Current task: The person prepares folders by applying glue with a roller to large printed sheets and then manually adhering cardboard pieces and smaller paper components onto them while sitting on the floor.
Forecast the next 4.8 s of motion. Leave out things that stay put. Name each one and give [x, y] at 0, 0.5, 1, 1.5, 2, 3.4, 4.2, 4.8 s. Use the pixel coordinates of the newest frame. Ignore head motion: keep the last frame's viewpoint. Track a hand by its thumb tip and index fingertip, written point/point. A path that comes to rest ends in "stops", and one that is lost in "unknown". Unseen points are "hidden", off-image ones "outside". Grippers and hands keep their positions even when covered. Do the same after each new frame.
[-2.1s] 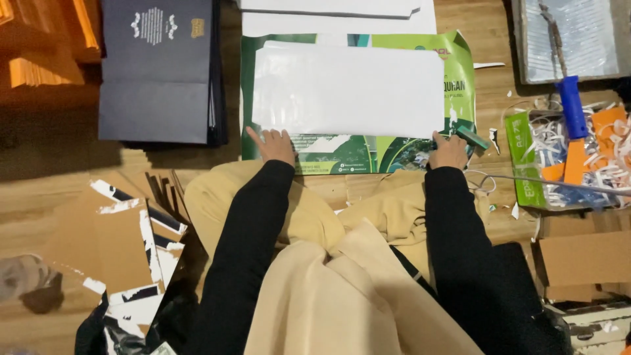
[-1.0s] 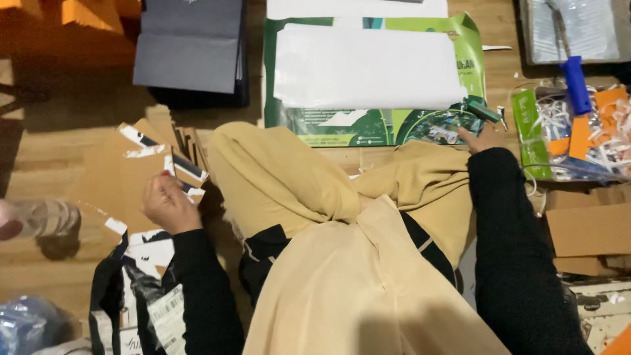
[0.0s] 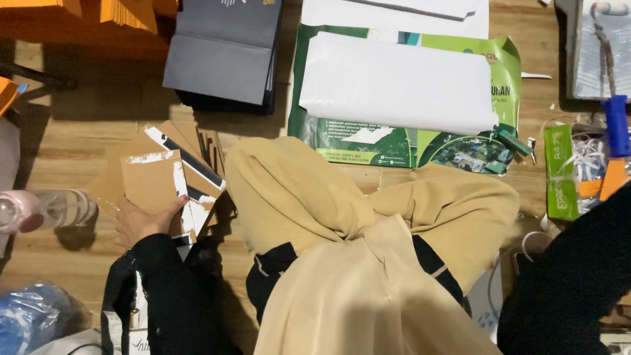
small brown cardboard panel with torn white edges: [156, 189] [257, 141] [378, 101] [375, 102] [392, 105] [375, 207] [398, 162] [350, 76]
left hand: [182, 202]/[124, 202] [261, 131]/[278, 129] [328, 100]/[348, 115] [346, 112]/[345, 107] [386, 157]/[382, 154] [356, 152]/[354, 152] [334, 115]/[335, 105] [308, 90]/[312, 75]
right hand: [615, 86]/[619, 79] [384, 109]/[363, 95] [398, 95]/[398, 88] [415, 78]/[457, 50] [402, 133]/[397, 150] [391, 194]/[390, 188] [422, 163]/[418, 154] [363, 88]/[367, 77]

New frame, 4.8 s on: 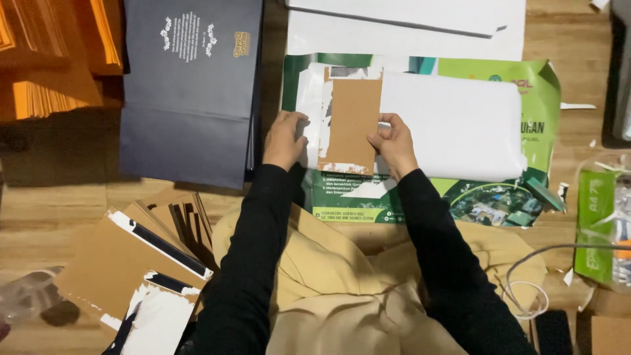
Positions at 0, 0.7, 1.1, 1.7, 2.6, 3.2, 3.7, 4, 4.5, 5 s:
small brown cardboard panel with torn white edges: [352, 120] [335, 115] [334, 114] [335, 113] [334, 115] stops
left hand: [302, 139]/[306, 121] [303, 144]/[305, 121] [302, 144]/[305, 120] [304, 140]/[306, 118] [303, 141]/[306, 119] [302, 142]/[306, 120] [303, 142]/[306, 120] [300, 143]/[305, 117] [306, 144]/[309, 124] [317, 147]/[311, 124]
right hand: [368, 136]/[373, 120] [353, 132]/[362, 119] [352, 131]/[361, 118] [354, 130]/[362, 118] [355, 131]/[362, 122] [353, 130]/[362, 121] [353, 130]/[363, 121] [355, 129]/[365, 119] [402, 54]/[399, 45] [408, 51]/[404, 44]

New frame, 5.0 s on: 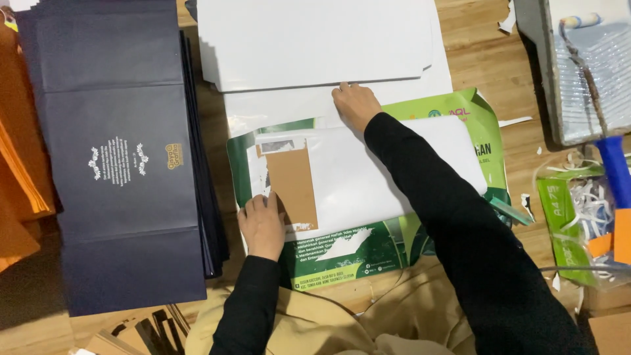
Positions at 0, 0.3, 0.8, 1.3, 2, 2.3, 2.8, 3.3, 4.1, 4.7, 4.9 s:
stack of white sheets: [315, 41] [315, 41] [318, 44] [329, 45] [360, 112] stops
left hand: [282, 216]/[271, 195] [280, 224]/[272, 196] [285, 220]/[271, 196] [276, 213]/[273, 200] [238, 334]/[238, 334] outside [365, 265]/[364, 230] [374, 216]/[375, 208] [343, 200]/[352, 186] [351, 182]/[354, 165] [352, 187]/[355, 163]
right hand: [348, 105]/[342, 100] [351, 116]/[342, 97] [366, 103]/[351, 91] [393, 96]/[382, 76] [547, 314]/[539, 277] [530, 264]/[528, 239] [492, 248]/[512, 226] [483, 204]/[494, 191] [462, 205]/[472, 196] [445, 118]/[467, 122] [445, 128]/[446, 119]

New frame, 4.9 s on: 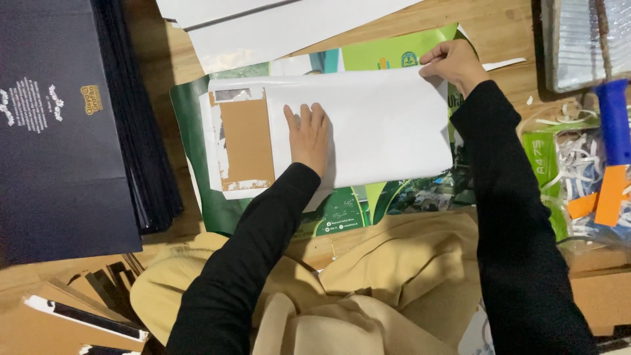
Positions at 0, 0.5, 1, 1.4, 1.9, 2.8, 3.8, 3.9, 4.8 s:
large cardboard panel with torn navy print: [59, 330] [59, 330] [59, 330] [59, 330] [59, 330] outside [402, 141] [399, 139] [337, 124]
small cardboard panel covered in torn white paper: outside outside outside outside [128, 344] outside outside outside outside
left hand: [316, 142]/[319, 114] [322, 142]/[325, 121] [307, 162]/[307, 160] [301, 181]/[302, 167] outside outside outside unknown
right hand: [422, 74]/[423, 64] [427, 63]/[424, 66] [439, 173]/[444, 172] [438, 168]/[437, 173] [461, 167]/[462, 158] [452, 174]/[450, 166] [444, 160]/[451, 158] [431, 158]/[450, 144] [364, 134]/[391, 101]

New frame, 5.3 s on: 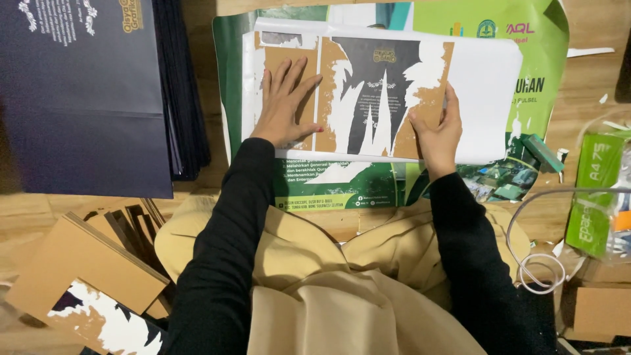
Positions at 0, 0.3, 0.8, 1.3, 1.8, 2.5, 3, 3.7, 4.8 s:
small cardboard panel covered in torn white paper: [107, 320] [107, 320] [107, 320] [107, 320] [107, 320] [107, 320] [107, 320] [107, 320] [106, 290]
left hand: [324, 131]/[321, 77] [325, 131]/[321, 78] [326, 131]/[322, 79] [326, 132]/[322, 80] [328, 132]/[322, 81] [325, 132]/[320, 82] [346, 128]/[349, 102] [359, 132]/[362, 109] [128, 292]/[75, 298]
right hand: [413, 113]/[446, 83] [411, 113]/[445, 87] [408, 115]/[441, 87] [406, 117]/[444, 90] [406, 119]/[445, 92] [404, 119]/[435, 96] [483, 112]/[485, 99] [469, 152]/[492, 144] [536, 122]/[539, 118]

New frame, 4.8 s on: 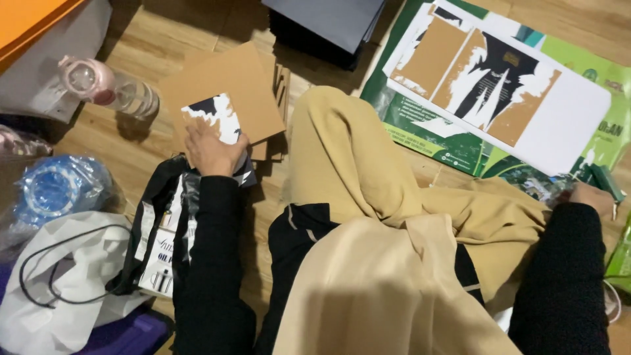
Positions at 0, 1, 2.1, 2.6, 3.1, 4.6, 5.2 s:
small cardboard panel covered in torn white paper: [219, 133] [497, 130] outside outside outside outside [560, 147]
left hand: [242, 138]/[202, 121] [485, 147]/[488, 155] [390, 10]/outside [417, 70]/[432, 40] [410, 71]/[421, 44] outside outside
right hand: [588, 185]/[591, 183] [538, 126]/[548, 108] outside outside outside outside [595, 156]/[608, 150]

